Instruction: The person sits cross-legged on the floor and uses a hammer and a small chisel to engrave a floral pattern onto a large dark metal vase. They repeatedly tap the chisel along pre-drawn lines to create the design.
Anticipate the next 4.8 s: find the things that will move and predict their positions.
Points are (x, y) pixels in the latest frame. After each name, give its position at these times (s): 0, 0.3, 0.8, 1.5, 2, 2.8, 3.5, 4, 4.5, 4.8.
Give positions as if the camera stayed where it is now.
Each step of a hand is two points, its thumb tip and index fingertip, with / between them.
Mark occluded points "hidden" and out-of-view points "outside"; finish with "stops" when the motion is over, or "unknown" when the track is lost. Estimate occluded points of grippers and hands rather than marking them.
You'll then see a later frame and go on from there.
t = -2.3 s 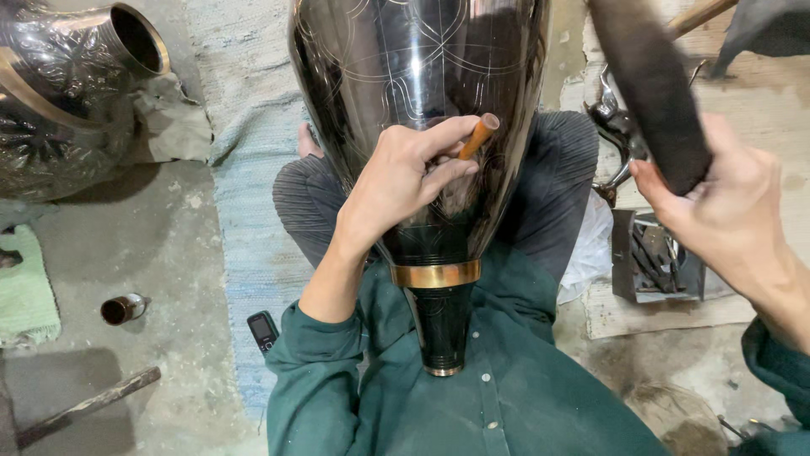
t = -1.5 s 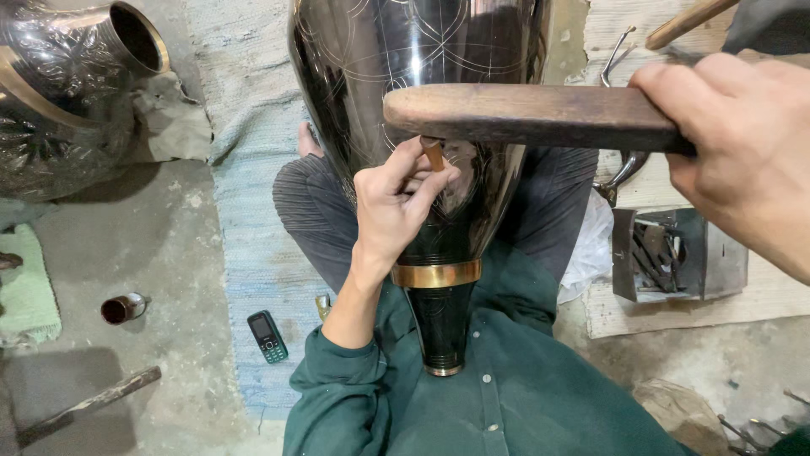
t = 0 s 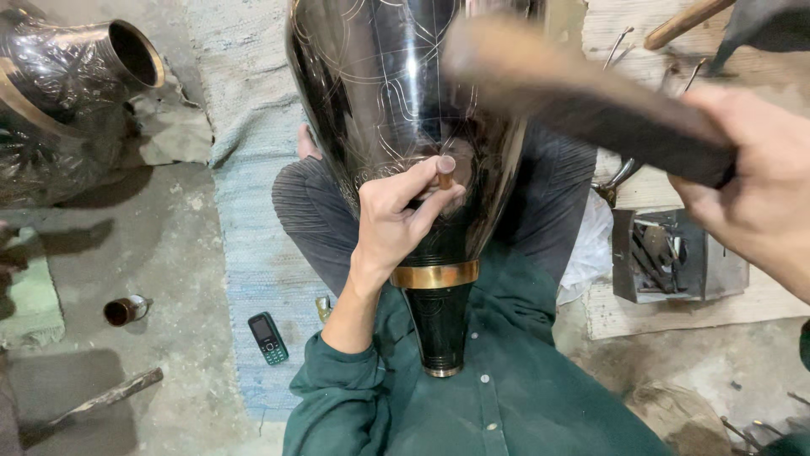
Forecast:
flat wooden mallet stick: (607, 108) (599, 115) (571, 132) (600, 123) (623, 141) (610, 148) (692, 85) (688, 105) (557, 217) (509, 261)
small orange-handled chisel: (445, 180) (429, 153) (438, 152) (452, 152) (481, 152) (484, 157) (484, 168) (485, 172) (309, 152) (301, 160)
left hand: (453, 188)/(446, 161) (444, 161)/(420, 130) (447, 162)/(425, 136) (464, 165)/(447, 132) (484, 174)/(490, 120) (486, 180)/(494, 132) (482, 187)/(496, 141) (480, 194)/(497, 157) (325, 149)/(304, 138) (311, 158)/(292, 143)
right hand: (675, 166)/(674, 113) (675, 153)/(662, 107) (686, 139)/(663, 90) (687, 144)/(674, 98) (689, 176)/(698, 140) (654, 184)/(653, 154) (631, 155)/(664, 142) (635, 173)/(668, 148) (533, 242)/(561, 216) (543, 182)/(559, 163)

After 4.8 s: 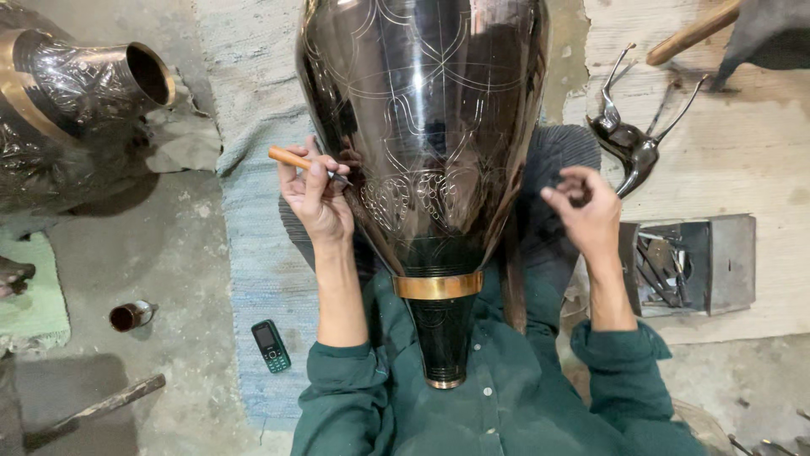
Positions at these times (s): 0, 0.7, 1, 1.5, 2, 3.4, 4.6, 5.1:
flat wooden mallet stick: (514, 272) (514, 272) (514, 272) (529, 260) (570, 142) (614, 150) (592, 148) (571, 91)
small orange-handled chisel: (308, 165) (305, 179) (304, 173) (387, 160) (398, 153) (480, 145) (475, 145) (461, 132)
left hand: (317, 163)/(299, 149) (310, 177)/(302, 163) (305, 170)/(301, 159) (409, 165)/(374, 135) (422, 154)/(380, 127) (478, 169)/(495, 117) (472, 167)/(494, 121) (465, 154)/(467, 103)
right hand: (547, 189)/(564, 171) (563, 51)/(516, 36) (574, 98)/(552, 83) (520, 243)/(537, 217) (588, 172)/(589, 133) (651, 179)/(658, 133) (624, 166)/(624, 112) (638, 132)/(620, 67)

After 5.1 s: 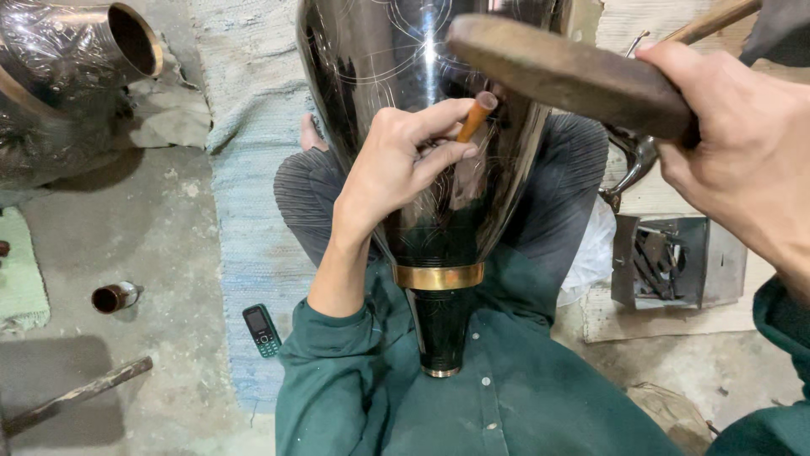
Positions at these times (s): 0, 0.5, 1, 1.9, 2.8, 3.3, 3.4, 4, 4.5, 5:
flat wooden mallet stick: (595, 84) (593, 35) (520, 62) (472, 97) (637, 122) (627, 168) (671, 158) (590, 115) (595, 113) (607, 133)
small orange-handled chisel: (472, 123) (436, 131) (395, 153) (400, 155) (471, 130) (497, 147) (501, 145) (442, 146) (447, 145) (457, 147)
left hand: (475, 146)/(480, 93) (449, 149)/(432, 108) (420, 148)/(395, 146) (424, 149)/(401, 145) (475, 154)/(485, 101) (491, 167)/(521, 120) (489, 168)/(520, 122) (458, 153)/(445, 130) (464, 158)/(442, 139) (464, 163)/(462, 120)
right hand: (654, 128)/(643, 61) (653, 66)/(601, 10) (597, 33)/(561, 11) (572, 70)/(543, 35) (652, 171)/(682, 128) (653, 191)/(672, 164) (663, 179)/(681, 160) (667, 124)/(642, 50) (681, 132)/(650, 71) (675, 161)/(663, 112)

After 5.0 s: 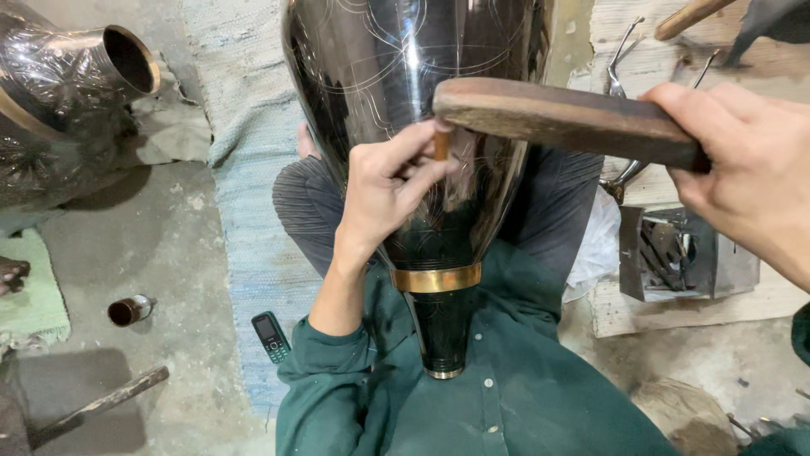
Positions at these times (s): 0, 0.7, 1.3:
flat wooden mallet stick: (595, 124) (619, 70) (632, 180)
small orange-handled chisel: (442, 146) (452, 135) (497, 154)
left hand: (450, 162)/(444, 118) (462, 157)/(455, 106) (484, 173)/(512, 139)
right hand: (668, 150)/(651, 100) (678, 126)/(653, 77) (639, 205)/(658, 184)

